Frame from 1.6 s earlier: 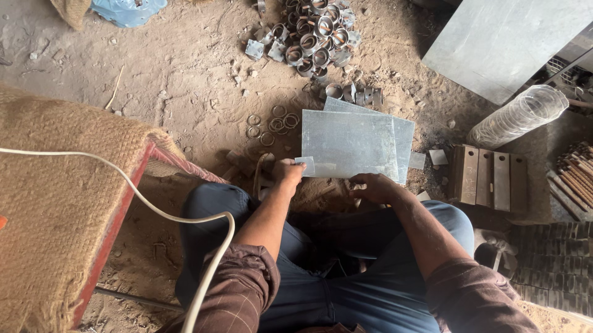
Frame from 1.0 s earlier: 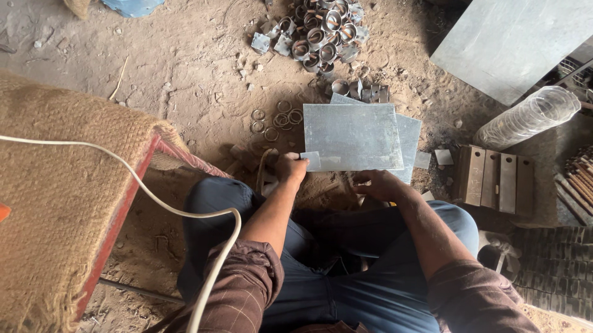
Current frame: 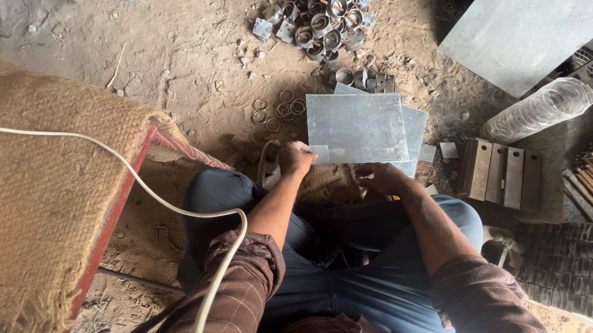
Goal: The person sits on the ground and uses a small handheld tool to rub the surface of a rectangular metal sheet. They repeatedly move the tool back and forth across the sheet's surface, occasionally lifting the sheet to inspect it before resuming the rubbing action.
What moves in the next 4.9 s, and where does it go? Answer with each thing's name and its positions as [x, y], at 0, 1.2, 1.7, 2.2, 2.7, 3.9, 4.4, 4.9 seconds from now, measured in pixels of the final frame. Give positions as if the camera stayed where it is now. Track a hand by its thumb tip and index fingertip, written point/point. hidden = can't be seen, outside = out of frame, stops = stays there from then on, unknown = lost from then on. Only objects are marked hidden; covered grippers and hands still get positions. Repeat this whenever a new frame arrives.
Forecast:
small dark round hand tool: hidden hidden hidden hidden hidden [404, 154] [397, 152] [353, 158]
left hand: [316, 155]/[308, 150] [315, 167]/[309, 158] [313, 162]/[304, 153] [313, 161]/[304, 156] [310, 161]/[303, 159] [325, 151]/[324, 150] stops
right hand: [357, 183]/[358, 171] [357, 180]/[358, 167] [356, 181]/[358, 168] [357, 181]/[358, 167] [356, 179]/[357, 167] [402, 168]/[400, 154] [395, 151]/[394, 149] [349, 161]/[353, 158]

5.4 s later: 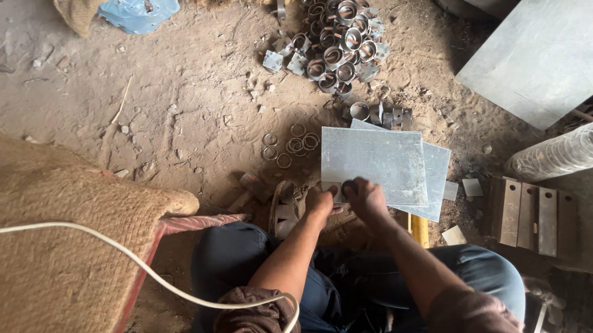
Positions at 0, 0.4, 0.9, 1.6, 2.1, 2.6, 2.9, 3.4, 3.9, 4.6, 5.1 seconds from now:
small dark round hand tool: [350, 189] [349, 183] [352, 190] [354, 186] [368, 189] [348, 224] [343, 219] [341, 218] [363, 199] stops
left hand: [335, 187]/[337, 188] [334, 188]/[334, 188] [338, 188]/[339, 186] [339, 189]/[338, 186] [340, 188]/[336, 186] [337, 184]/[333, 182] [340, 185]/[336, 185] [339, 186]/[337, 185] [328, 179]/[317, 180] [331, 189]/[321, 180] [323, 203]/[328, 175]
right hand: [347, 189]/[353, 192] [347, 183]/[354, 186] [348, 188]/[357, 192] [349, 185]/[356, 187] [364, 189]/[369, 191] [345, 227]/[350, 220] [342, 220]/[346, 228] [340, 217]/[346, 223] [363, 200]/[364, 202] stops

